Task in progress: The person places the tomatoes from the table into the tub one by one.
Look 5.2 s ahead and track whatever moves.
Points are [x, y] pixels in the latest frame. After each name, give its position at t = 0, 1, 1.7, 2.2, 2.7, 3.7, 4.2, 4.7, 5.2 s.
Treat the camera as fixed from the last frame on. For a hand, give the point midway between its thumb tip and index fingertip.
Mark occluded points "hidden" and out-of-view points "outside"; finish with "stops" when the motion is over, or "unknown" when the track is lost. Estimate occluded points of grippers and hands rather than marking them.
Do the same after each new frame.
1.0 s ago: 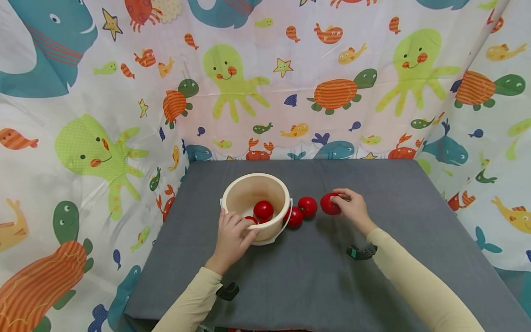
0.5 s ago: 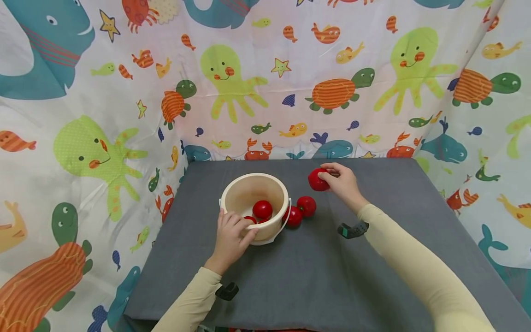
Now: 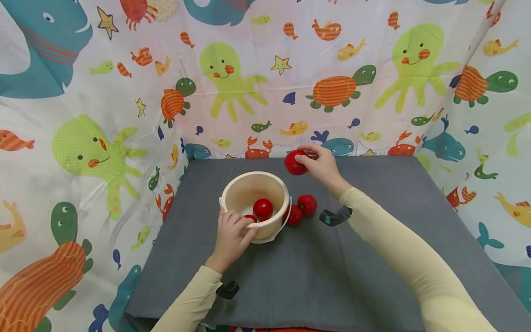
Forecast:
red tomato: [296, 162] [259, 192] [255, 200] [249, 203] stops
right hand: [299, 153] [260, 184] [255, 192] [257, 192] [258, 190] [313, 168] [330, 181] [321, 196] [315, 197]

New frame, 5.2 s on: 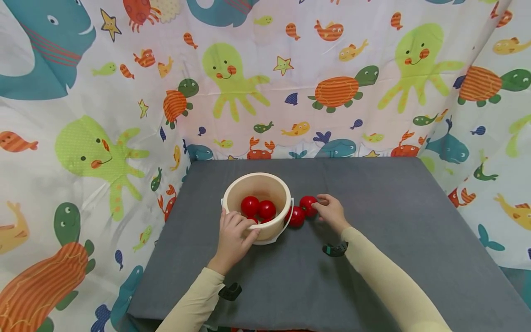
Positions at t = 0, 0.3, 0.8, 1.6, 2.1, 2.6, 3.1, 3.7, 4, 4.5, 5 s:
red tomato: [309, 206] [309, 206] [308, 205] [311, 205] [323, 201] [321, 184] [306, 170] [279, 178] [269, 184] [263, 191] [262, 197]
right hand: [316, 199] [314, 197] [311, 197] [314, 197] [328, 193] [327, 175] [312, 162] [283, 171] [273, 176] [267, 184] [264, 190]

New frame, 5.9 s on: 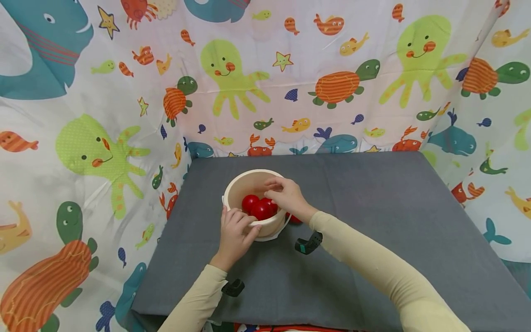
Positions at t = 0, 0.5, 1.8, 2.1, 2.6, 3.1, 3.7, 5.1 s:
red tomato: [295, 219] [295, 219] [295, 219] [295, 219] [295, 219] [297, 211] [296, 211] [325, 200]
right hand: [267, 188] [282, 179] [322, 194] [318, 199] [307, 203] [299, 203] [298, 204] [328, 194]

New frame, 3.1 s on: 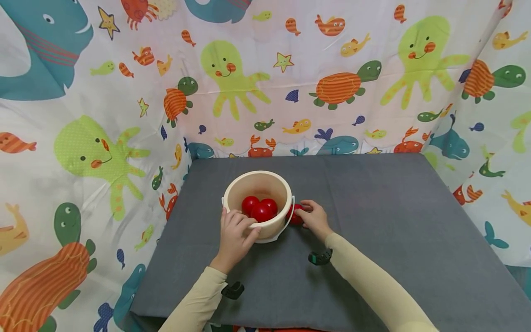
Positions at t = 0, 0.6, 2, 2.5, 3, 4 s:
red tomato: [296, 214] [296, 214] [325, 204] [334, 184] [314, 176] [271, 186]
right hand: [300, 205] [298, 206] [329, 196] [339, 177] [319, 169] [277, 178]

